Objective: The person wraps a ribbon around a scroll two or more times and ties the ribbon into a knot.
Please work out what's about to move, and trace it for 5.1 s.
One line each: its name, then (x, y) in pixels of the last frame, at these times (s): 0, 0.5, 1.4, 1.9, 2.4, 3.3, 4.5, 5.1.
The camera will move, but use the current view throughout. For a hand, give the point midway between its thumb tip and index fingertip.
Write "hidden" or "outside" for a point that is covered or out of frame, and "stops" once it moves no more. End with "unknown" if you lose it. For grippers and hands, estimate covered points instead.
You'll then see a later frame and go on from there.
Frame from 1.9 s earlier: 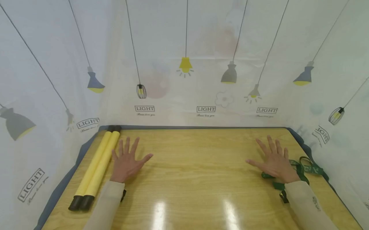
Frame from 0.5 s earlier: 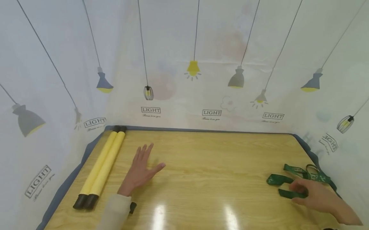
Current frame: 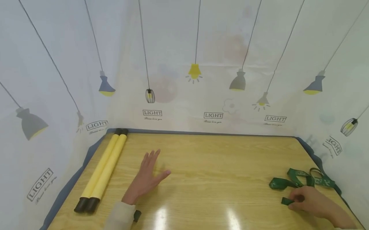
green ribbon: (298, 178) (302, 176) (293, 184) (286, 182) (281, 182) (261, 183) (252, 169) (252, 168)
left hand: (165, 158) (172, 159) (206, 162) (215, 166) (211, 171) (188, 159) (157, 154) (149, 160)
right hand: (284, 199) (268, 184) (227, 172) (215, 172) (216, 174) (232, 172) (261, 173) (265, 172)

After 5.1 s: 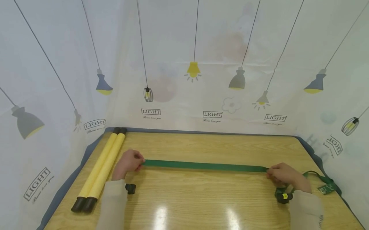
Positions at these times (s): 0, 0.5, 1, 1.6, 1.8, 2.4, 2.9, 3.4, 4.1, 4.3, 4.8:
yellow scroll with dark end caps: (103, 166) (103, 166) (103, 166) (103, 166) (103, 166) (105, 166) (117, 166) (148, 169) (185, 171) (195, 171) (199, 173)
left hand: (147, 159) (147, 164) (142, 155) (120, 146) (116, 153) (117, 160) (128, 160) (155, 161) (190, 162) (199, 164) (201, 163)

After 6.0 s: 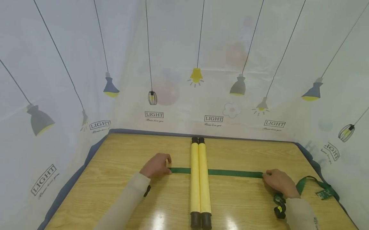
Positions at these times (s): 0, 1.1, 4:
green ribbon: (249, 174) (247, 176) (212, 175)
left hand: (173, 166) (153, 160) (100, 162)
right hand: (261, 170) (271, 177) (314, 172)

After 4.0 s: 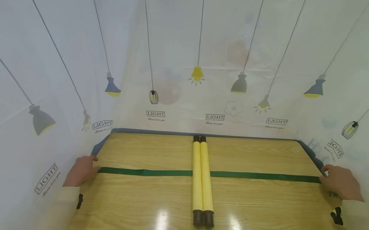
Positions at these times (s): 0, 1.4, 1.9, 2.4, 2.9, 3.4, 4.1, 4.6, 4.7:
green ribbon: (213, 174) (213, 174) (213, 174) (212, 174) (212, 174) (212, 174) (212, 174) (210, 162) (210, 162)
left hand: (103, 161) (166, 170) (169, 169) (169, 157) (176, 147) (183, 143) (197, 149) (204, 153) (203, 152)
right hand: (317, 170) (259, 174) (257, 173) (249, 161) (241, 150) (231, 147) (213, 145) (204, 150) (203, 152)

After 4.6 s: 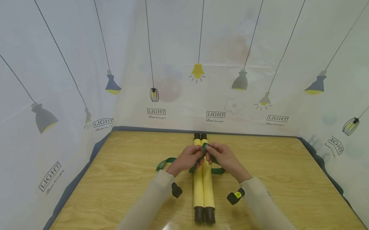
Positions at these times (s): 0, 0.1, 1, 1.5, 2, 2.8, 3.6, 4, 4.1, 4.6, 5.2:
green ribbon: (211, 160) (211, 160) (208, 159) (206, 159) (205, 149) (201, 159) (202, 161) (202, 157) (202, 157) (205, 152) (205, 150)
left hand: (205, 151) (204, 150) (203, 152) (205, 154) (201, 149) (198, 144) (201, 145) (201, 145) (201, 146) (198, 148) (188, 142)
right hand: (205, 148) (204, 149) (206, 149) (206, 149) (217, 138) (212, 159) (202, 161) (204, 154) (205, 152) (213, 142) (219, 146)

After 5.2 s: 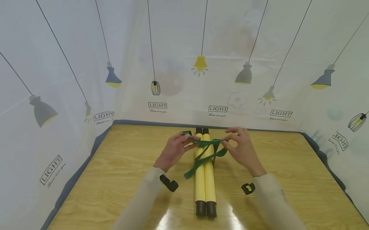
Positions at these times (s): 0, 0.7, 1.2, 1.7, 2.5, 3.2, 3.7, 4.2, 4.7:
green ribbon: (208, 146) (209, 145) (208, 153) (204, 159) stops
left hand: (190, 137) (164, 127) (149, 132) (136, 139) (135, 148) (112, 147) (158, 154) (186, 159) (189, 163)
right hand: (221, 141) (240, 141) (250, 145) (252, 152) (253, 158) (288, 154) (270, 158) (261, 164) (262, 166)

